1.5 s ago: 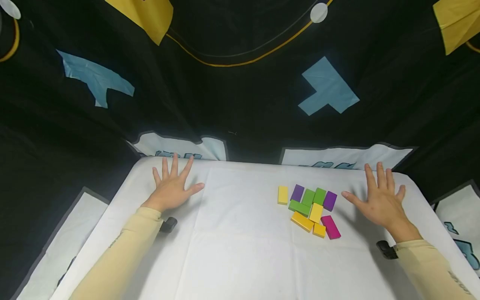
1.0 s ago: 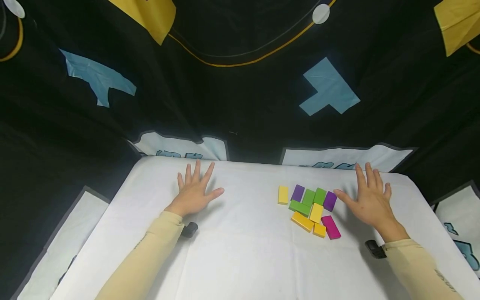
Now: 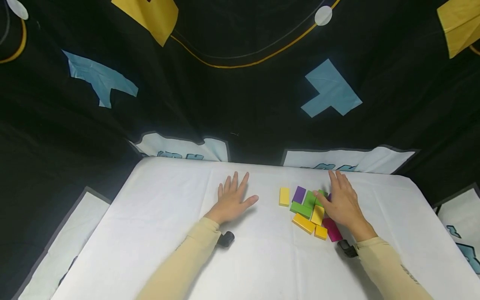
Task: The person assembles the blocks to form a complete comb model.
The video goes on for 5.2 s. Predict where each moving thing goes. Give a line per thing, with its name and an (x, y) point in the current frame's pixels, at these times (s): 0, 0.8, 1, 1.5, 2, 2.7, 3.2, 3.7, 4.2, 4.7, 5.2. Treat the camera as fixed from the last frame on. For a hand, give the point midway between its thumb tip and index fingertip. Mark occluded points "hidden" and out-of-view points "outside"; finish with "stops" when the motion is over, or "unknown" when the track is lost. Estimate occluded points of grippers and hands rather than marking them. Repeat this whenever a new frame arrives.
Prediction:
yellow rectangular block: (284, 196) (284, 196) (284, 196) (284, 196) (284, 196) (274, 195) (255, 194) (251, 195) (252, 194) (252, 194) (251, 190)
left hand: (247, 183) (268, 188) (271, 189) (278, 194) (281, 195) (269, 194) (252, 193) (248, 193) stops
right hand: (316, 181) (297, 186) (295, 188) (293, 192) (293, 193) (292, 193) (291, 192) (289, 191) (289, 190) stops

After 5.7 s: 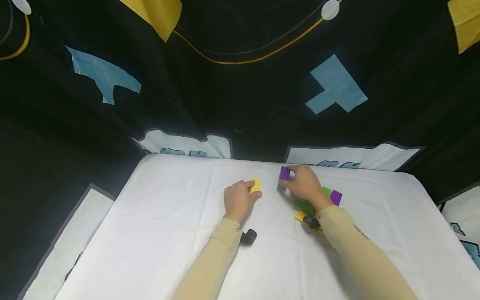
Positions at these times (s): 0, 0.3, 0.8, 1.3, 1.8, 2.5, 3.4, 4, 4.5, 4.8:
purple rectangular block: (284, 174) (274, 168) (263, 166) (259, 166) (258, 169) stops
left hand: (252, 186) (252, 186) (252, 186) (252, 186) (252, 186) (252, 186) (252, 185) (248, 182) (246, 176) (251, 173)
right hand: (277, 174) (267, 168) (256, 166) (252, 166) (250, 170) (254, 168) (254, 167) (271, 168) (299, 185) (298, 195)

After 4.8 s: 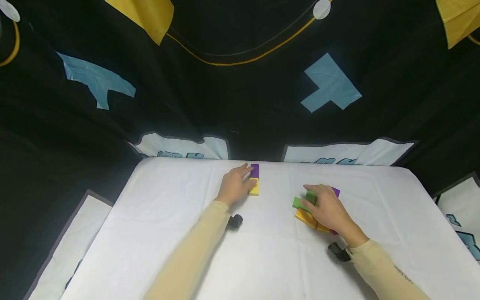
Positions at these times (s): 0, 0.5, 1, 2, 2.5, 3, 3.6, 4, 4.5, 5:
green rectangular block: (302, 205) (302, 205) (301, 203) (296, 203) (292, 203) (288, 201) (276, 201) (267, 203) (257, 206) (253, 205)
right hand: (296, 193) (298, 202) (297, 202) (290, 204) (283, 203) (279, 199) (268, 201) (258, 202) (248, 205) (245, 205)

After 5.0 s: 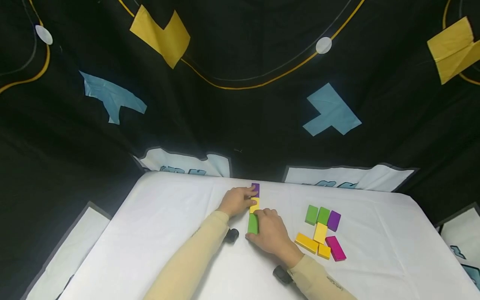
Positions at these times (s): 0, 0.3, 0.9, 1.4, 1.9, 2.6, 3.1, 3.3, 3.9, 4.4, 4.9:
right hand: (245, 223) (245, 224) (246, 222) (248, 226) (248, 224) (264, 217) (288, 219) (295, 225) (317, 235) (317, 246) (316, 248)

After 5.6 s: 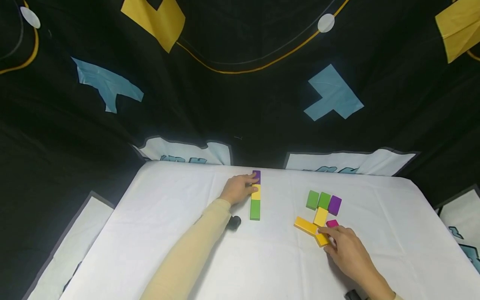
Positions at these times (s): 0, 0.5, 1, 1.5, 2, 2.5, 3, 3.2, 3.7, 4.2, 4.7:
small orange-yellow square block: (322, 238) (320, 239) (322, 241) (324, 239) (311, 234) (294, 232) (280, 232) (275, 230) (268, 228) (261, 228) (258, 226)
right hand: (314, 239) (312, 239) (312, 241) (314, 238) (302, 234) (285, 232) (269, 232) (266, 230) (259, 228) (253, 228) (249, 228)

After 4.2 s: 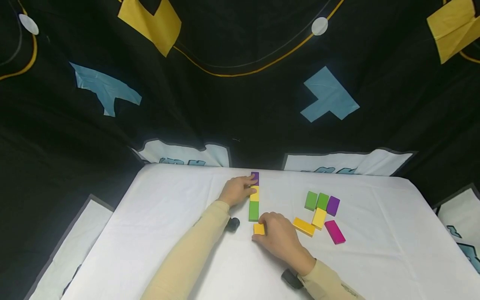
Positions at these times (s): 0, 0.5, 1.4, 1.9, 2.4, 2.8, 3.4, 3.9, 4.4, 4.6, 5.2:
right hand: (251, 229) (248, 229) (252, 229) (250, 227) (250, 226) (251, 225) (266, 217) (289, 216) (297, 223) (296, 227) (290, 232)

